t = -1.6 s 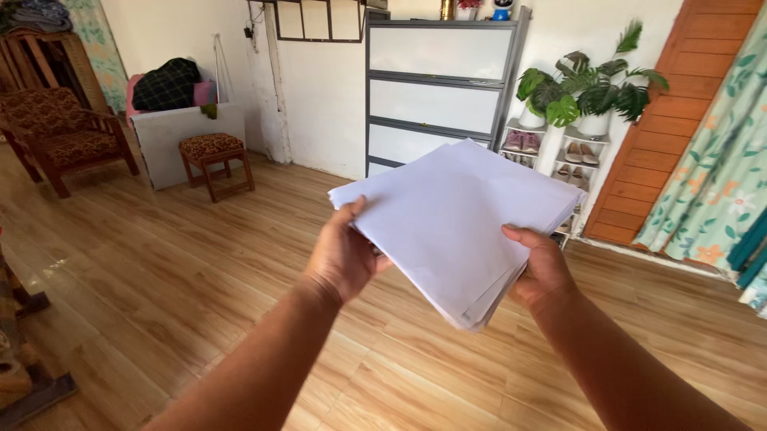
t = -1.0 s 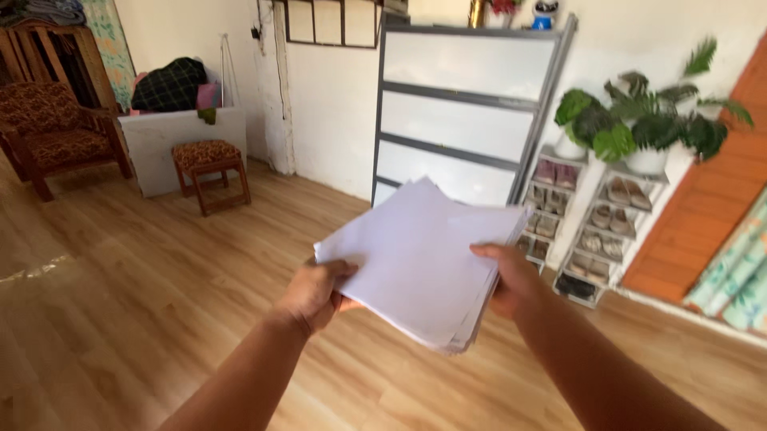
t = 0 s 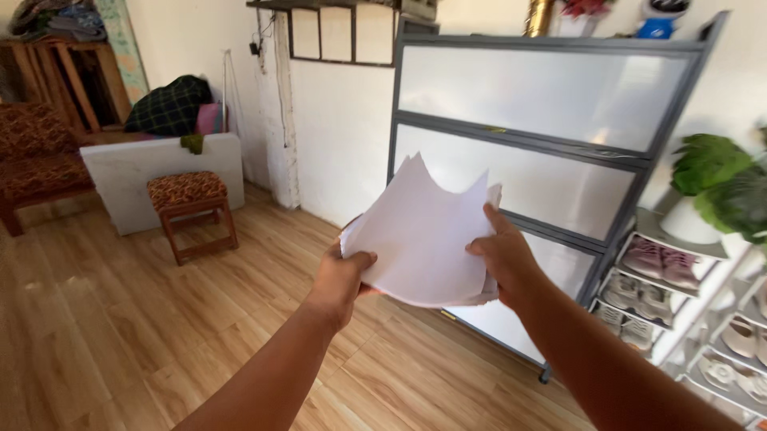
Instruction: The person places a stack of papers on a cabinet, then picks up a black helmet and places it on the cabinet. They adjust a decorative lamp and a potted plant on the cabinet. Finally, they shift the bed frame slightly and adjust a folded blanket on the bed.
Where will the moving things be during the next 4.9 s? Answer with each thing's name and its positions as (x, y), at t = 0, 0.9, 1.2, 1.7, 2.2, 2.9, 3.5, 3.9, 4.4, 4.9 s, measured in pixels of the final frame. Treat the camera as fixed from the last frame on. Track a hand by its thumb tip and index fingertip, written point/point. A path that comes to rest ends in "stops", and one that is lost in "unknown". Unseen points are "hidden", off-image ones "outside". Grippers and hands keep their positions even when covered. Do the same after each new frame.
stack of white papers: (422, 237) (384, 74) (390, 45) (408, 14) (417, 5) (414, 11) (425, 14) (432, 15) (420, 15) (420, 15)
left hand: (372, 254)/(368, 233) (359, 92)/(353, 84) (366, 60)/(360, 52) (387, 26)/(381, 17) (405, 7)/(408, 6) (410, 1)/(413, 10) (429, 13)/(431, 12) (434, 13)/(430, 4) (460, 29)/(462, 8) (471, 38)/(472, 11)
right hand: (470, 250)/(488, 207) (422, 89)/(421, 71) (424, 54)/(423, 37) (439, 16)/outside (454, 4)/(455, 2) (428, 23)/(424, 6) (440, 16)/(437, 12) (465, 8)/outside (484, 22)/(493, 26) (494, 10)/(507, 10)

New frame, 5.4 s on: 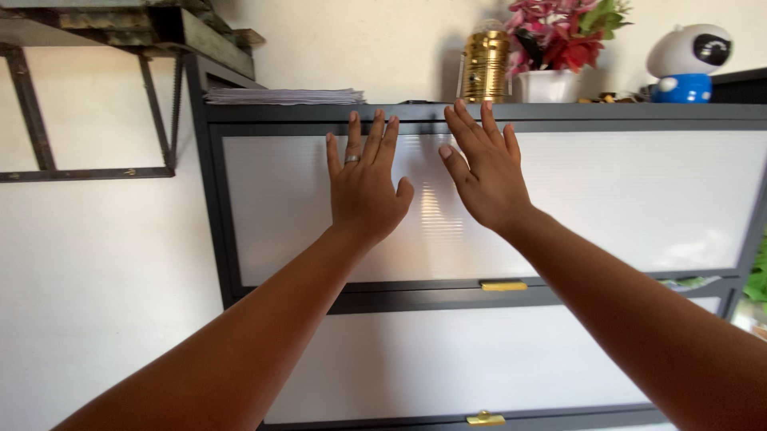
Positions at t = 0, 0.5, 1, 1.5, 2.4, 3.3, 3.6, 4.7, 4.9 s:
left hand: (399, 181)/(391, 120) (441, 240)/(428, 179) (582, 353)/(567, 272) outside unknown
right hand: (443, 147)/(449, 109) (499, 241)/(514, 176) (662, 365)/(685, 279) outside unknown

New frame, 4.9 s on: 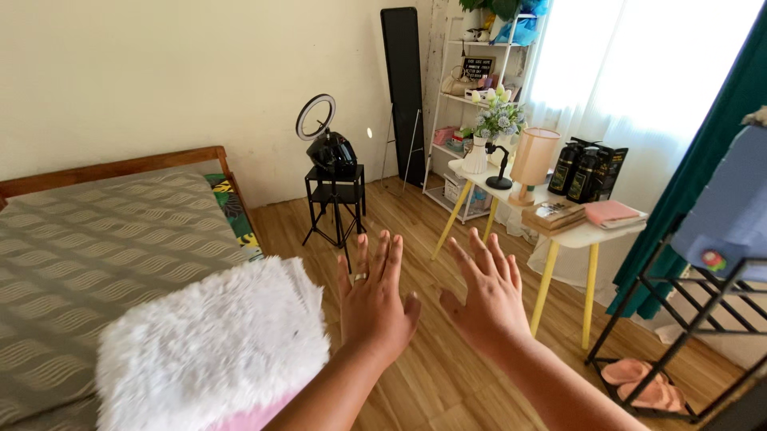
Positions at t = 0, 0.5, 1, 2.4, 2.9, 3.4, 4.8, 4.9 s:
black motorcycle helmet: (333, 153) (333, 153) (333, 153) (333, 153) (333, 153) (330, 136) (326, 142) (327, 143)
left hand: (412, 295)/(395, 234) (423, 207)/(413, 167) (412, 156)/(405, 130) (363, 126)/(354, 114) (348, 122)/(336, 114) (329, 131)/(314, 132) (325, 126)/(309, 143) (323, 126)/(309, 143)
right hand: (442, 292)/(454, 236) (452, 208)/(461, 171) (428, 155)/(435, 130) (371, 120)/(372, 108) (355, 118)/(356, 110) (343, 124)/(340, 118) (330, 118)/(331, 132) (331, 120)/(333, 133)

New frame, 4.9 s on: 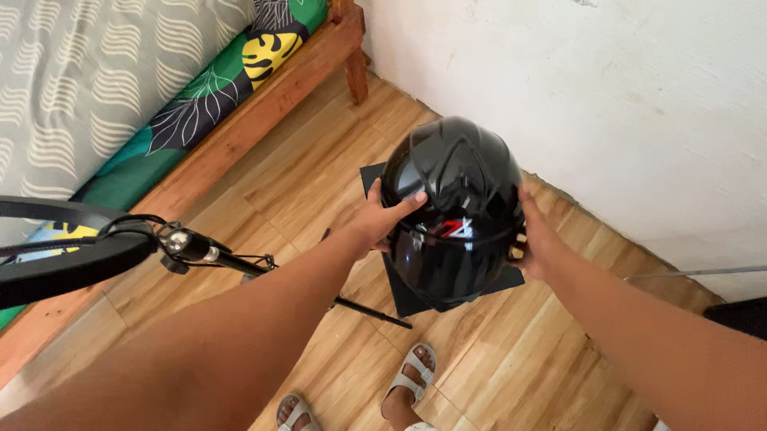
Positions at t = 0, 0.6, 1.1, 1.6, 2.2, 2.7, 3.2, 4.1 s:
black motorcycle helmet: (452, 211) (448, 207) (493, 78) outside hidden hidden hidden hidden
left hand: (421, 198)/(374, 180) (398, 178)/(373, 184) (387, 70)/(338, 65) unknown
right hand: (524, 183)/(514, 201) (534, 185)/(506, 198) (765, 30)/(614, 45) unknown

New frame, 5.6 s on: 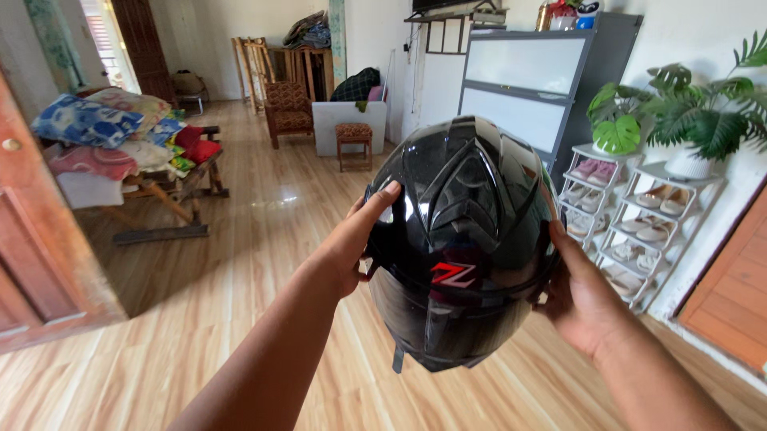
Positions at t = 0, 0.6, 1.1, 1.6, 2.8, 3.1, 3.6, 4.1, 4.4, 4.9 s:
black motorcycle helmet: (461, 242) (461, 197) (458, 162) (449, 138) (458, 17) outside outside outside outside outside
left hand: (391, 188)/(381, 193) (396, 117)/(389, 131) (413, 93)/(405, 105) (410, 74)/(404, 86) (417, 17)/(407, 7) (420, 1)/outside outside outside outside outside
right hand: (560, 231)/(529, 236) (493, 135)/(482, 152) (482, 110)/(473, 124) (466, 89)/(462, 100) (451, 9)/(452, 11) (447, 13)/(457, 1) outside outside outside outside

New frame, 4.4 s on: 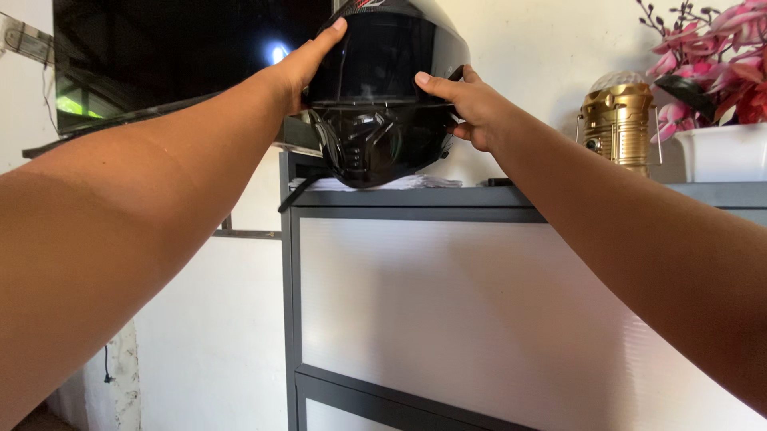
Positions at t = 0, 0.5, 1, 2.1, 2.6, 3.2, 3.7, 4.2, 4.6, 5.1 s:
black motorcycle helmet: (386, 86) (388, 90) (412, 106) (407, 139) stops
gold lantern lamp: (618, 121) (618, 121) (618, 121) (618, 121) (618, 121) (618, 121) (723, 127) (737, 141) (718, 137) (605, 153)
white pot of pink and red flowers: (723, 108) (723, 108) (723, 108) (723, 108) (723, 108) (723, 108) outside outside outside (621, 138)
left hand: (342, 21)/(315, 41) (327, 43)/(337, 69) (387, 162)/(324, 120) (462, 224)/(460, 170) (480, 224)/(476, 167) (639, 176)/(610, 115) (701, 117)/(631, 101) (715, 131)/(672, 129) (687, 109)/(626, 108) (567, 107)/(532, 113)
right hand: (422, 77)/(469, 72) (415, 97)/(466, 78) (424, 155)/(484, 105) (500, 176)/(503, 172) (471, 171)/(488, 176) (680, 159)/(692, 144) outside outside outside (635, 162)/(651, 151)

